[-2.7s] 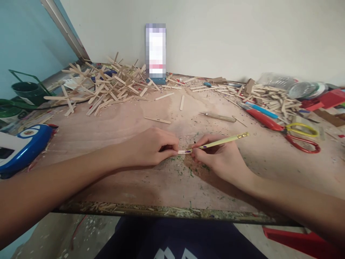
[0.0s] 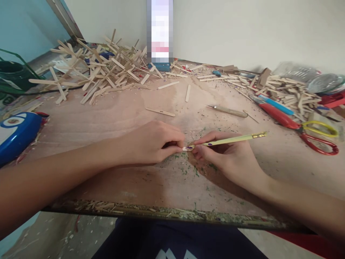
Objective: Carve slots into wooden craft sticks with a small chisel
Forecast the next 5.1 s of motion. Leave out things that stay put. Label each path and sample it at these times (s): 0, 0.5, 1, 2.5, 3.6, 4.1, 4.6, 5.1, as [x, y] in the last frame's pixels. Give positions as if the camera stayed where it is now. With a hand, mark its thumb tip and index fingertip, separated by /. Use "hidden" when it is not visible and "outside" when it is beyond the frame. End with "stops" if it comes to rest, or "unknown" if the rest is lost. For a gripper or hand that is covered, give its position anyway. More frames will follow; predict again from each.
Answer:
right hand: [193, 148]/[195, 150] [194, 149]/[196, 150] [194, 149]/[196, 150] [197, 149]/[199, 153] [197, 151]/[201, 153] [197, 149]/[200, 152] stops

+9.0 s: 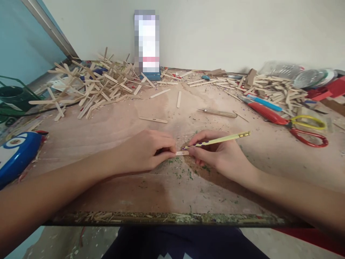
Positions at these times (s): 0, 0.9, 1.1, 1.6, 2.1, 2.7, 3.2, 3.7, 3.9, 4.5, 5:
yellow pencil: [219, 140] [219, 143] [218, 143] [218, 141] [218, 143] [219, 143] [232, 129] [199, 126] stops
small wooden-handled chisel: [218, 112] [218, 112] [218, 112] [218, 112] [218, 112] [218, 112] [218, 112] [218, 113] [219, 111] [220, 140] [207, 151]
right hand: [188, 151]/[190, 149] [189, 152]/[190, 155] [188, 153]/[190, 156] [188, 152]/[190, 155] [188, 153]/[188, 155] [189, 153]/[189, 156] [204, 128]/[199, 129] [209, 118]/[212, 116] [214, 115]/[216, 110] [209, 141]/[199, 141] [196, 153]/[182, 152]

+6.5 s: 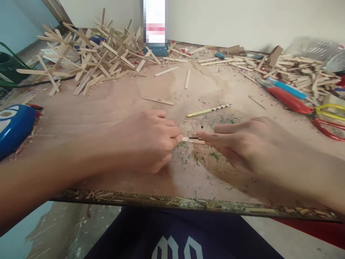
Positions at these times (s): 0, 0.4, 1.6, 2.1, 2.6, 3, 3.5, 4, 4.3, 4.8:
small wooden-handled chisel: [221, 142] hidden [219, 142] [220, 144] [226, 142] [230, 119] [253, 120] [240, 122] [234, 127] [236, 140]
left hand: [166, 147]/[167, 149] [167, 147]/[168, 150] [169, 145]/[169, 148] [168, 144]/[173, 144] [168, 143]/[170, 147] [181, 136]/[176, 143] [186, 137]/[192, 134] [187, 148]/[200, 131] [187, 149]/[197, 132] [188, 153]/[197, 130]

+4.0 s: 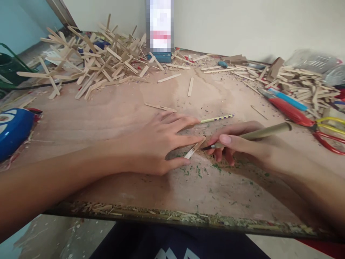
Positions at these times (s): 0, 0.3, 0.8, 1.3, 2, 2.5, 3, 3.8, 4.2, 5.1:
small wooden-handled chisel: [245, 137] [239, 142] [242, 156] [238, 152] [236, 152] [238, 160] [238, 153] [234, 162] [237, 157] [237, 167]
left hand: [188, 158]/[202, 141] [189, 159]/[199, 142] [190, 163]/[198, 140] [190, 169]/[200, 140] [191, 170]/[201, 140] [189, 168]/[196, 141] [191, 169]/[197, 139] stops
right hand: [214, 141]/[207, 150] [209, 152]/[203, 147] [208, 165]/[201, 164] [204, 153]/[201, 153] [203, 152]/[200, 154] [202, 153]/[202, 160] [203, 152]/[200, 157] [200, 158]/[198, 166] [203, 154]/[198, 160] [203, 160]/[200, 168]

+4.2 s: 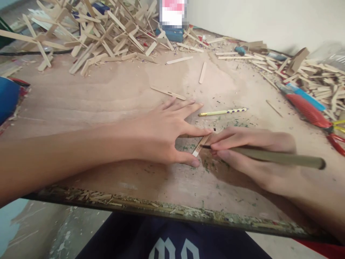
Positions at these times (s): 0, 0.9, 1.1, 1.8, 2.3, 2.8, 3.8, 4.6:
small wooden-handled chisel: [260, 155] [258, 166] [261, 168] [258, 155] [258, 155] [259, 155] [274, 157] [274, 138]
left hand: [199, 164]/[206, 132] [200, 166]/[204, 133] [200, 165]/[204, 132] [200, 165]/[207, 131] [201, 165]/[207, 132] [200, 164]/[205, 132] [202, 169]/[210, 133] [203, 103]/[195, 102]
right hand: [215, 149]/[210, 154] [215, 155]/[213, 164] [218, 155]/[216, 165] [215, 149]/[212, 157] [215, 148]/[212, 155] [215, 149]/[213, 155] [224, 147]/[222, 159] [235, 126]/[229, 138]

